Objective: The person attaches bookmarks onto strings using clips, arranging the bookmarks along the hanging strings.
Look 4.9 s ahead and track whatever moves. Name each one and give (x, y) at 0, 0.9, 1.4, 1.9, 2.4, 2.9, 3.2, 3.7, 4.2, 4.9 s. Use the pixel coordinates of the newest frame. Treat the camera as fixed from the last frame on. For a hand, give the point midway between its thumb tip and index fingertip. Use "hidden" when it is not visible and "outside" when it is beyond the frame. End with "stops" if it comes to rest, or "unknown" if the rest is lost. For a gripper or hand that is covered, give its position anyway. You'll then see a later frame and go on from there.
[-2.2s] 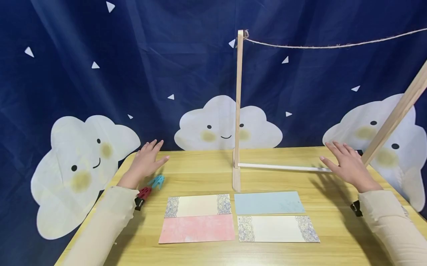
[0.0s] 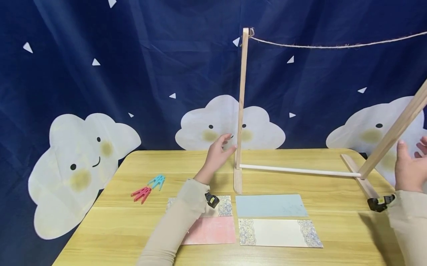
wooden rack with string: (299, 171) (299, 171) (298, 171) (294, 169) (286, 169) (274, 168) (266, 167) (254, 167) (245, 166) (238, 166)
left hand: (233, 140) (240, 140) (240, 138) (235, 139) (227, 139) (215, 139) (207, 139) (194, 140) (183, 140) (175, 141)
right hand: (415, 139) (390, 142) (388, 144) (383, 144) (372, 142) (354, 142) (343, 141) (327, 140) (315, 138) (305, 139)

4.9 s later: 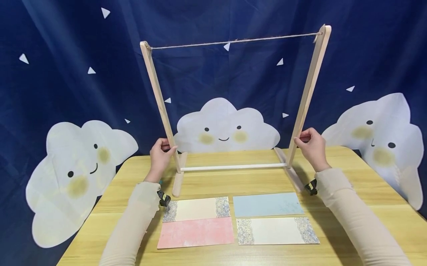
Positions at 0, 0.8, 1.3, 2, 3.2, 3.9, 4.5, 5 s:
left hand: (171, 144) (163, 145) (163, 145) (161, 147) (139, 179) (131, 193) (129, 197) (130, 198)
right hand: (298, 138) (289, 138) (288, 138) (289, 141) (270, 179) (264, 194) (266, 194) (265, 199)

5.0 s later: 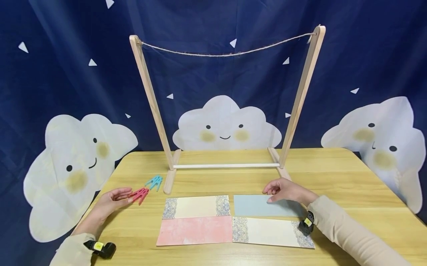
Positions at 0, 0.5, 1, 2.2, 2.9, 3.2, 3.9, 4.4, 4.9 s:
light blue bookmark: (269, 206) (270, 206) (269, 204) (269, 204) (269, 204) (267, 197) (270, 174) (268, 159) (266, 146)
red clothespin: (137, 193) (137, 193) (137, 193) (135, 193) (136, 191) (135, 191) (134, 177) (150, 168) (175, 156)
left hand: (130, 195) (131, 196) (131, 195) (133, 197) (132, 198) (132, 197) (129, 174) (143, 163) (174, 149)
right hand: (266, 199) (267, 200) (267, 199) (268, 199) (268, 197) (269, 189) (275, 168) (276, 156) (277, 148)

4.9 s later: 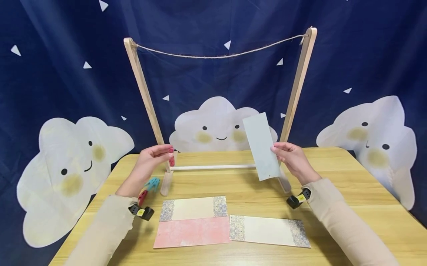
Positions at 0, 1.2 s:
light blue bookmark: (262, 146) (262, 114)
red clothespin: (171, 157) (222, 96)
left hand: (170, 150) (227, 87)
right hand: (272, 148) (272, 118)

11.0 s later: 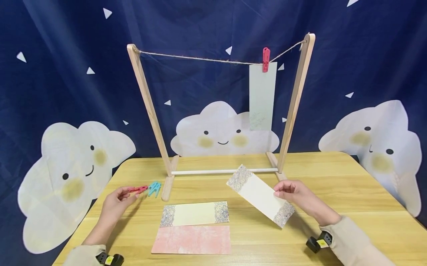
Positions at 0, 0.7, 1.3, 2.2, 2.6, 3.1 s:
cream bookmark with patterned ends: (261, 196) (252, 163) (242, 151) (232, 130) (233, 118) (232, 113)
red clothespin: (138, 190) (153, 177) (174, 154) (200, 107) (213, 81) (224, 50)
left hand: (133, 192) (150, 173) (171, 149) (198, 97) (212, 69) (223, 35)
right hand: (275, 195) (264, 169) (254, 158) (244, 136) (244, 126) (243, 121)

